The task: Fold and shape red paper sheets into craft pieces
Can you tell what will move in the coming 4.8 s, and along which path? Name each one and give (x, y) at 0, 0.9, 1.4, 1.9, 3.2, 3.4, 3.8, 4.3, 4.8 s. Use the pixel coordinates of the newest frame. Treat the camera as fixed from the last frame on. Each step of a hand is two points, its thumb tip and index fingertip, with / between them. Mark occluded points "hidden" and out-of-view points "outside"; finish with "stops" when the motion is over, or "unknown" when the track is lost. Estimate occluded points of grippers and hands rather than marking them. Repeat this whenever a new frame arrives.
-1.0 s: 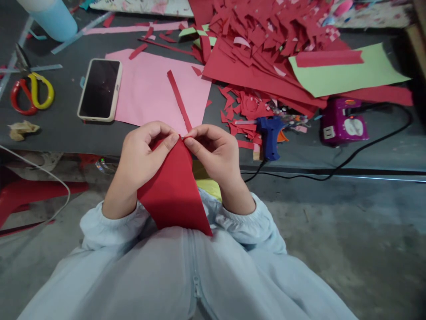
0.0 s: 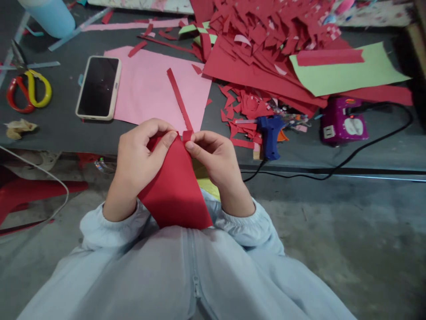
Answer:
red paper sheet: (173, 184) (173, 180) (171, 179) (174, 178) (175, 151) stops
narrow red paper strip: (187, 137) (191, 136) (184, 136) (191, 139) (211, 110) (212, 109) (214, 111) (217, 105) (212, 107)
left hand: (172, 134)/(175, 138) (169, 130)/(172, 133) (165, 129)/(170, 130) (164, 128)/(167, 129) (152, 145)/(148, 141) (152, 144)/(147, 140) (148, 144)/(143, 138) stops
right hand: (184, 144)/(187, 146) (186, 142)/(189, 147) (184, 148)/(186, 152) (186, 148)/(189, 150) (209, 127)/(208, 132) (208, 125)/(207, 131) (208, 128)/(206, 134) (208, 124)/(206, 130) (204, 126)/(206, 132)

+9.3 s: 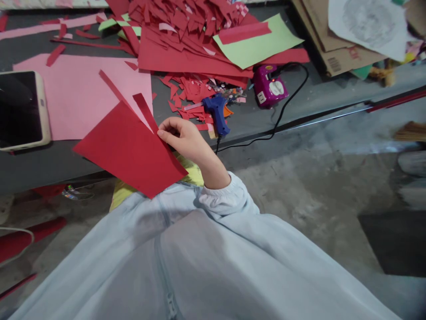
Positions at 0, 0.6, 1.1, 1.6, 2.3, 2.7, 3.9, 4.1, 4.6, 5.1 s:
red paper sheet: (130, 151) (131, 151) (133, 151) (128, 166) (122, 160) (122, 157) (113, 153) (112, 152) (108, 141) (100, 139)
narrow red paper strip: (146, 113) (148, 114) (153, 116) (141, 117) (154, 102) (144, 105) (158, 92) (129, 99) (143, 106) (144, 76)
right hand: (158, 133)/(160, 136) (158, 134)/(161, 136) (159, 134)/(162, 135) (152, 142)/(156, 138) (156, 137)/(160, 137) (155, 137)/(162, 139) (155, 137)/(161, 143) (155, 143)/(164, 145) (156, 137)/(163, 138) (158, 127)/(164, 131)

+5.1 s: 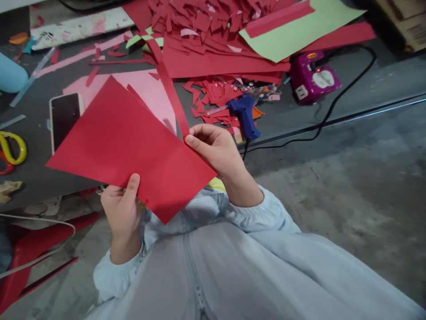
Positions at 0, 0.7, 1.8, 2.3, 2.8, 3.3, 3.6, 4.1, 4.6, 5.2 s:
red paper sheet: (130, 149) (120, 147) (106, 144) (100, 145) (101, 146) (97, 145) (96, 145) (94, 144) (92, 144) (96, 142)
narrow red paper strip: (169, 87) (170, 123) (170, 125) (168, 127) (171, 122) (168, 128) (171, 126) (170, 127) (175, 122) (176, 113)
left hand: (138, 173)/(136, 178) (133, 175)/(133, 187) (127, 175)/(128, 182) (122, 176)/(124, 182) (123, 176)/(124, 181) (121, 175)/(120, 179) (120, 176)/(120, 181) (120, 177)/(119, 182) (121, 175)/(117, 177) (114, 168)/(115, 179)
right hand: (183, 137)/(188, 139) (179, 147)/(187, 147) (184, 146)/(188, 146) (182, 161)/(186, 155) (181, 149)/(188, 146) (185, 158)/(188, 158) (185, 156)/(186, 154) (186, 156)/(190, 154) (188, 145)/(192, 143) (192, 133)/(197, 134)

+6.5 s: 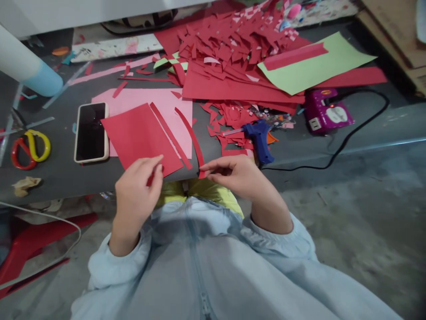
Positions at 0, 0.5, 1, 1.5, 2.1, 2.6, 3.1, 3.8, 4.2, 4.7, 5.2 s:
narrow red paper strip: (193, 137) (199, 172) (202, 180) (193, 162) (191, 162) (191, 162) (192, 162) (192, 164) (193, 164) (192, 161) (190, 157)
left hand: (159, 168)/(163, 159) (192, 172)/(201, 158) (192, 177)/(197, 164) (189, 178)/(192, 172) (189, 181)/(192, 174) (187, 180)/(191, 174) (188, 180)/(191, 174) (190, 184)/(196, 178) (191, 186)/(197, 178) (191, 183)/(197, 171) (195, 178)/(201, 171)
right hand: (207, 178)/(199, 174) (216, 203)/(218, 205) (207, 176)/(213, 178) (185, 150)/(188, 147) (188, 146)/(193, 144) (189, 146)/(194, 144) (189, 146)/(192, 143) (191, 147)/(189, 146) stops

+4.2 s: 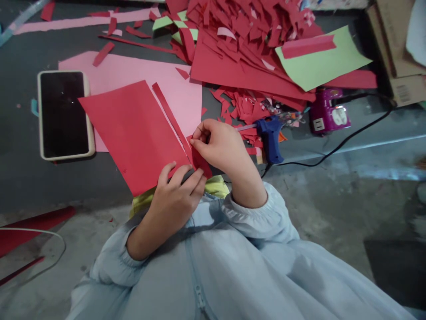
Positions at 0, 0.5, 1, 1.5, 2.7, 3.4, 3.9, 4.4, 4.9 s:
narrow red paper strip: (200, 162) (200, 159) (199, 154) (198, 154) (198, 153) (198, 154) (197, 153) (198, 153) (205, 147)
left hand: (200, 188)/(205, 178) (201, 185)/(207, 171) (206, 180)/(212, 171) (209, 177)/(209, 172) (210, 178)/(210, 174) (203, 187)/(209, 177) (203, 178)/(209, 175) (209, 179)/(210, 176) (212, 175)/(215, 173)
right hand: (198, 141)/(195, 141) (198, 141)/(196, 142) (196, 141)/(197, 142) (196, 139)/(197, 141) (193, 140)/(197, 141) (195, 140)/(196, 141) (195, 140)/(195, 141) (194, 140)/(196, 142) (214, 148)/(213, 149)

